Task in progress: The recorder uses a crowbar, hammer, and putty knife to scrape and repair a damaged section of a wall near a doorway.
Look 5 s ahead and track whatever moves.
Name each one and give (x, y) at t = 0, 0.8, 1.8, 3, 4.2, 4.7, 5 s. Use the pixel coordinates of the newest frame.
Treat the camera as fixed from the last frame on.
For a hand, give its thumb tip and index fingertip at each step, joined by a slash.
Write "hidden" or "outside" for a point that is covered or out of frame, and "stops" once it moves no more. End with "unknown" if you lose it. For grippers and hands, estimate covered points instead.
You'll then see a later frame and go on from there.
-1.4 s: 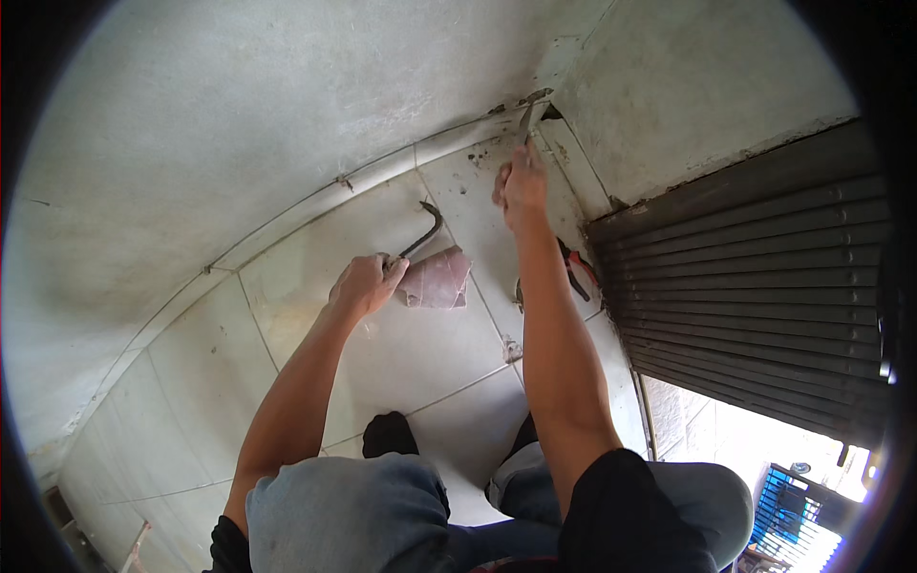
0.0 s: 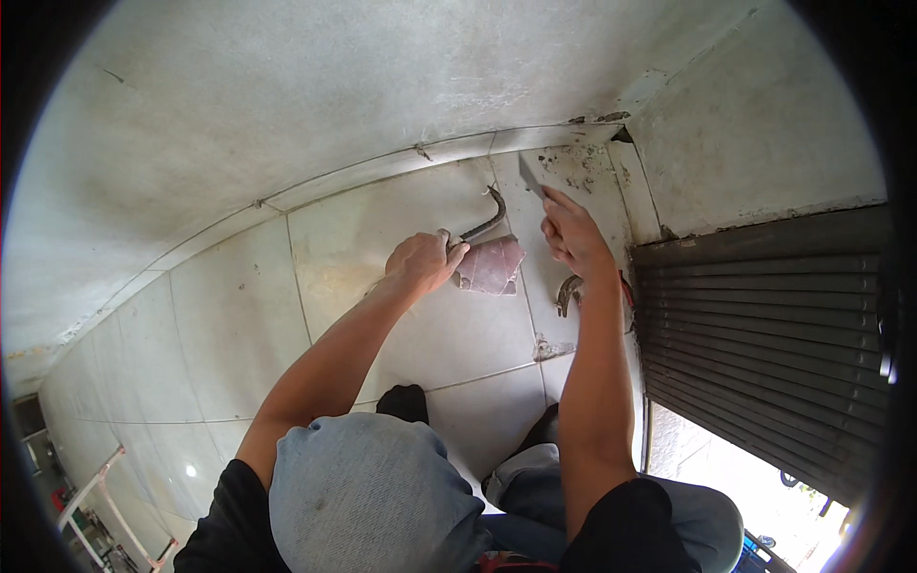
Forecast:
dark metal crowbar: (438, 249) (448, 247) (439, 248) (457, 239) (454, 231) (449, 234) (447, 238)
wide-blade putty knife: (539, 189) (487, 218) (562, 212) (569, 217) (590, 222) (638, 310) (618, 277)
left hand: (463, 247)/(439, 252) (469, 248)/(447, 248) (465, 248)/(440, 251) (473, 206)/(464, 247) (470, 205)/(457, 244) (467, 210)/(450, 243) (465, 215)/(448, 248)
right hand: (543, 205)/(535, 191) (505, 233)/(498, 217) (569, 233)/(568, 206) (585, 246)/(592, 235) (597, 253)/(605, 248) (642, 332)/(647, 325) (634, 295)/(640, 287)

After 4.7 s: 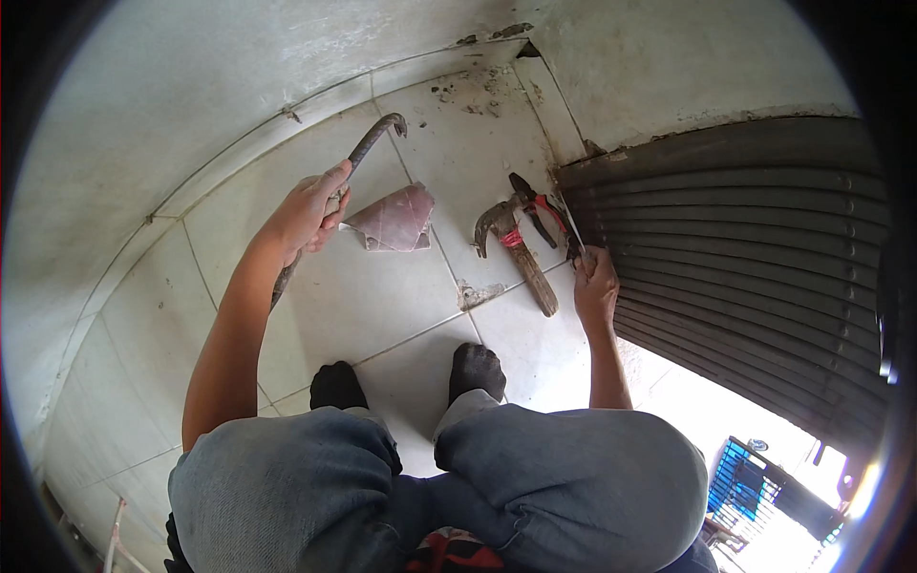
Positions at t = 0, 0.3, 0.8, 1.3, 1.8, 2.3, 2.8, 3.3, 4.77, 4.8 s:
dark metal crowbar: (334, 195) (334, 200) (334, 206) (341, 225) (334, 229) (380, 183) stops
wide-blade putty knife: (576, 238) (547, 205) (523, 173) (532, 236) (547, 211) (491, 193) (432, 144) (465, 120) (466, 188) (464, 188)
claw hammer with wooden handle: (519, 251) (519, 251) (519, 251) (521, 251) (495, 242) (412, 203) (341, 153) (344, 155) (255, 267) (251, 270)
left hand: (349, 164)/(339, 205) (349, 170)/(339, 211) (356, 187)/(340, 224) (365, 228)/(342, 221) (396, 226)/(368, 193) (404, 182)/(434, 197) (354, 150)/(350, 149) (357, 151)/(348, 152) (266, 261)/(250, 240) (264, 263)/(248, 242)
right hand: (584, 261)/(589, 253) (568, 222)/(574, 213) (544, 193)/(556, 186) (526, 248)/(542, 245) (495, 242)/(508, 246) (468, 202)/(491, 201) (450, 177)/(462, 149) (473, 166)/(484, 143) (471, 216)/(478, 195) (469, 217)/(476, 195)

